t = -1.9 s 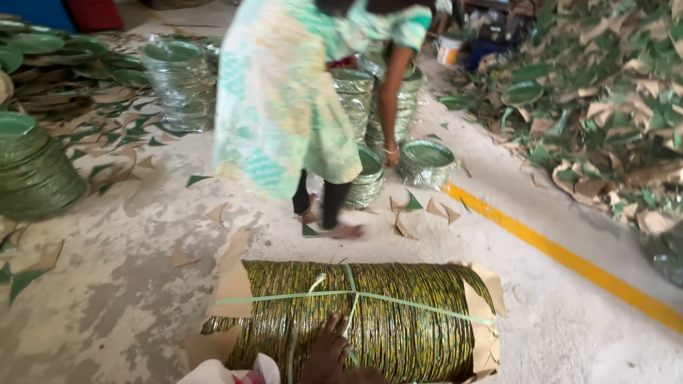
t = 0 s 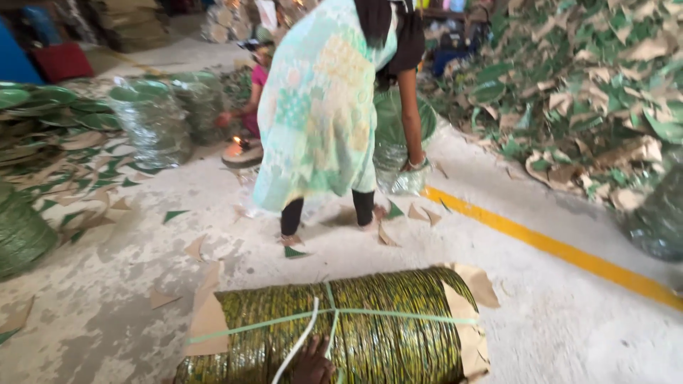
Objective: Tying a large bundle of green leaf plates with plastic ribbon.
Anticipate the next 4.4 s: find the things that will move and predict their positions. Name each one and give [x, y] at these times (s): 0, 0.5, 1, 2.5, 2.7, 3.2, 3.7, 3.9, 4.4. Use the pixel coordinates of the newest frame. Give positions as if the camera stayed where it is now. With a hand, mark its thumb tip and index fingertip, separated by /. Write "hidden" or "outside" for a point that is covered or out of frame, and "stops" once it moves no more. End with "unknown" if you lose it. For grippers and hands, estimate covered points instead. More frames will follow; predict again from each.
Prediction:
large bundle of green-yellow leaf plates: [333, 331] [333, 331] [333, 331] [319, 330] [320, 325] [325, 321] [326, 346] [326, 349] [318, 362]
pale green plastic ribbon: [333, 318] [333, 318] [333, 318] [338, 266] [328, 266] [349, 270] [344, 295] [326, 312] [321, 331]
left hand: [336, 364]/[331, 369] outside/[321, 382] [329, 358]/[327, 357] [335, 260]/[335, 277] [340, 272]/[348, 292] [349, 274]/[353, 292] [345, 304]/[351, 322] [324, 315]/[333, 336] [320, 330]/[329, 351]

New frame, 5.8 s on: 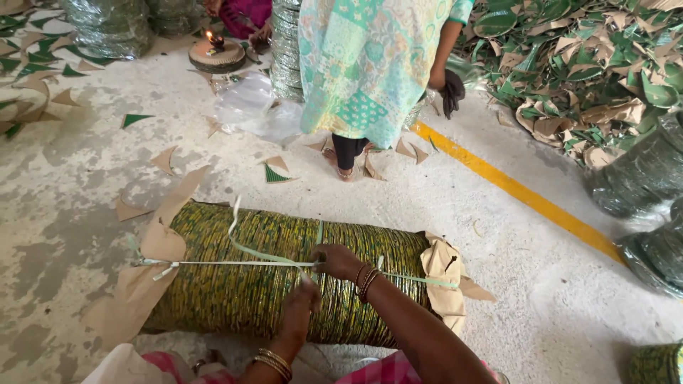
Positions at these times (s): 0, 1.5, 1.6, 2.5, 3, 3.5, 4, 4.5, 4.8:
large bundle of green-yellow leaf plates: [293, 275] [293, 275] [293, 275] [293, 275] [293, 275] [293, 275] [291, 262] [297, 246] [299, 247]
pale green plastic ribbon: [304, 267] [312, 259] [313, 259] [320, 204] [339, 180] [324, 195] [356, 179] [329, 253] [320, 289]
left hand: [304, 281]/[313, 299] [309, 262]/[313, 264] [306, 263]/[306, 264] [225, 155]/[226, 151] [315, 265]/[307, 246] [321, 273]/[316, 252] [317, 266]/[312, 244] [320, 237]/[318, 218] [321, 232]/[318, 215]
right hand: [312, 271]/[314, 263] [315, 269]/[314, 265] [315, 269]/[317, 268] [317, 198]/[312, 205] [344, 159]/[341, 159] [318, 165]/[317, 162] [380, 124]/[370, 127] [354, 277]/[334, 285] [324, 295]/[322, 302]

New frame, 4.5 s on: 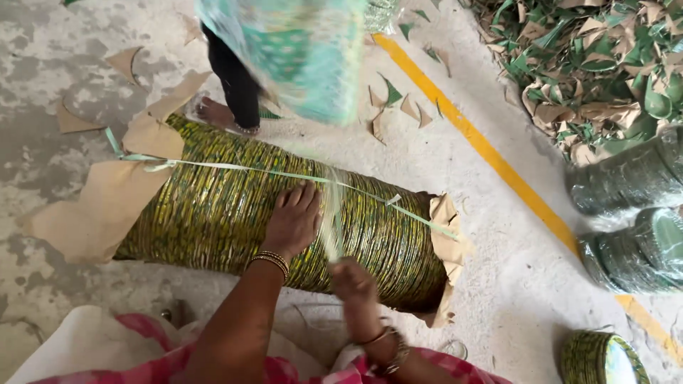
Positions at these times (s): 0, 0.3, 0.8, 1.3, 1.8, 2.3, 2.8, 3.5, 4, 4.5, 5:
large bundle of green-yellow leaf plates: [283, 213] [285, 215] [285, 203] [292, 197] [303, 190] [288, 204] [317, 228] [305, 201] [312, 201] [317, 201] [327, 184]
pale green plastic ribbon: [333, 235] [311, 268] [330, 220] [347, 183] [360, 168] [309, 199] [321, 241] [321, 214] [317, 205] [315, 197] [320, 169]
left hand: [319, 212]/[318, 189] [320, 205]/[318, 185] [196, 161]/[195, 157] [103, 161]/[110, 188] [241, 195]/[214, 172] [308, 188]/[314, 187] [311, 215]/[320, 227] [328, 221]/[316, 230] [324, 211]/[310, 220] [325, 204]/[312, 208] [327, 174]/[314, 181]
right hand: [358, 266]/[334, 271] [315, 275]/[312, 283] [331, 227]/[327, 236] [348, 188]/[344, 194] [359, 173]/[354, 180] [316, 209]/[315, 208] [312, 252]/[331, 228] [386, 258]/[387, 262] [341, 274]/[336, 271] [408, 278]/[395, 278] [462, 230]/[458, 239]

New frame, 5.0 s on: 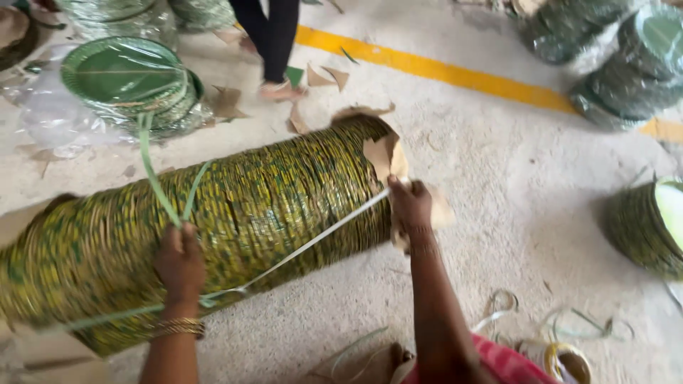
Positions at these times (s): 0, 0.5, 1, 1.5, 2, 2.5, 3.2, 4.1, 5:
large bundle of green-yellow leaf plates: [203, 229] [201, 228] [218, 291] [235, 328] [243, 309] stops
pale green plastic ribbon: [179, 222] [161, 159] [207, 183] [229, 290] [238, 286] [258, 301] [256, 313] [278, 332] [278, 328]
left hand: [186, 224]/[189, 235] [170, 159]/[182, 168] [213, 188]/[221, 190] [244, 299]/[253, 294] [247, 289]/[256, 295] [260, 301]/[265, 313] [267, 317]/[267, 314] [267, 331]/[270, 324] unknown
right hand: [390, 177]/[396, 187] [393, 174]/[401, 203] [385, 161]/[406, 184] [385, 153]/[406, 170] [294, 306]/[318, 319] [295, 316]/[300, 328] [298, 321]/[291, 327] [292, 338]/[289, 334] [279, 349]/[273, 331]

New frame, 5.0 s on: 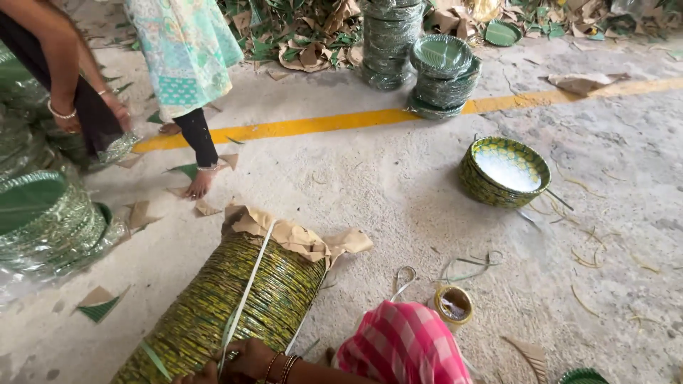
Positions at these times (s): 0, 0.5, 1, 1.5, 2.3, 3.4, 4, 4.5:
large bundle of green-yellow leaf plates: [219, 325] [219, 325] [219, 325] [219, 325] [219, 325] outside outside outside
pale green plastic ribbon: [222, 352] [221, 371] [212, 378] [208, 377] [229, 376] [142, 373] [167, 347] [197, 339]
right hand: [226, 367]/[219, 357] outside unknown

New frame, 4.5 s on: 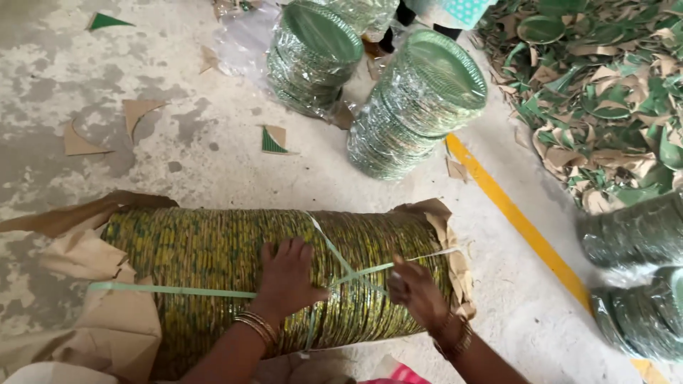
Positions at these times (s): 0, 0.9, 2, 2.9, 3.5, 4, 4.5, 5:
pale green plastic ribbon: [350, 273] [332, 290] [334, 313] [329, 305] [323, 303] [320, 302] [328, 303] [334, 300]
left hand: [328, 298]/[307, 248] [331, 289]/[334, 245] [331, 288]/[323, 252] [331, 290]/[323, 255] [337, 271]/[326, 258] [329, 272]/[322, 257] [319, 285]/[323, 279] [320, 322]/[327, 285]
right hand: [395, 261]/[393, 278] outside/[301, 380] [326, 364]/[326, 347] [330, 383]/[330, 380] outside/[298, 382] [336, 374]/[341, 372] outside [314, 380]/[313, 383]

